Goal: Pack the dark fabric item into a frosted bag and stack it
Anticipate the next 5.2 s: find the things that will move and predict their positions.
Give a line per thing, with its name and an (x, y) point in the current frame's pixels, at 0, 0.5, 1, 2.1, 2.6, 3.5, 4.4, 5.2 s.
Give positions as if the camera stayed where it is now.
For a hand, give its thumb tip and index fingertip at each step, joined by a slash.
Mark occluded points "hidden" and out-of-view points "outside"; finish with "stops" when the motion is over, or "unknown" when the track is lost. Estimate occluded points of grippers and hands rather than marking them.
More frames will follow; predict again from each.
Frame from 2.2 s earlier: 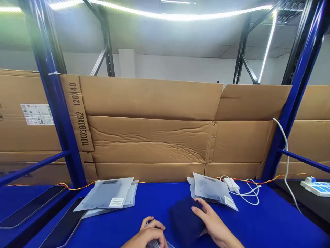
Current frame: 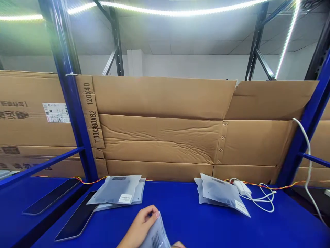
frosted zip bag with white label: (156, 236) (177, 236) (174, 238) (166, 233) (213, 188) (217, 186) stops
left hand: (161, 211)/(158, 221) (153, 204)/(157, 219) (173, 243)/(170, 246) (159, 213)/(161, 225) (164, 217)/(161, 224) (164, 239)/(168, 215) (137, 203)/(138, 207) (111, 185)/(106, 179)

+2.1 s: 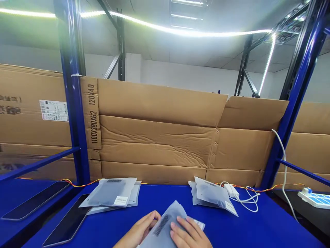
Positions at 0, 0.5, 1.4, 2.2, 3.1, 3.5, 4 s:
frosted zip bag with white label: (166, 229) (207, 190) (210, 187) stops
frosted zip bag with white label: (110, 193) (110, 193) (110, 193) (110, 193) (118, 194) (170, 223) (174, 232)
left hand: (158, 212)/(159, 224) (161, 217)/(158, 224) (160, 240)/(164, 217) (135, 205)/(135, 209) (108, 186)/(101, 181) (161, 214)/(160, 203) (177, 221)/(174, 225)
right hand: (181, 242)/(171, 235) (202, 199)/(202, 186) (174, 243)/(168, 220) (173, 242)/(168, 221) (174, 234)/(168, 221) (185, 219)/(181, 213) (181, 242)/(176, 229)

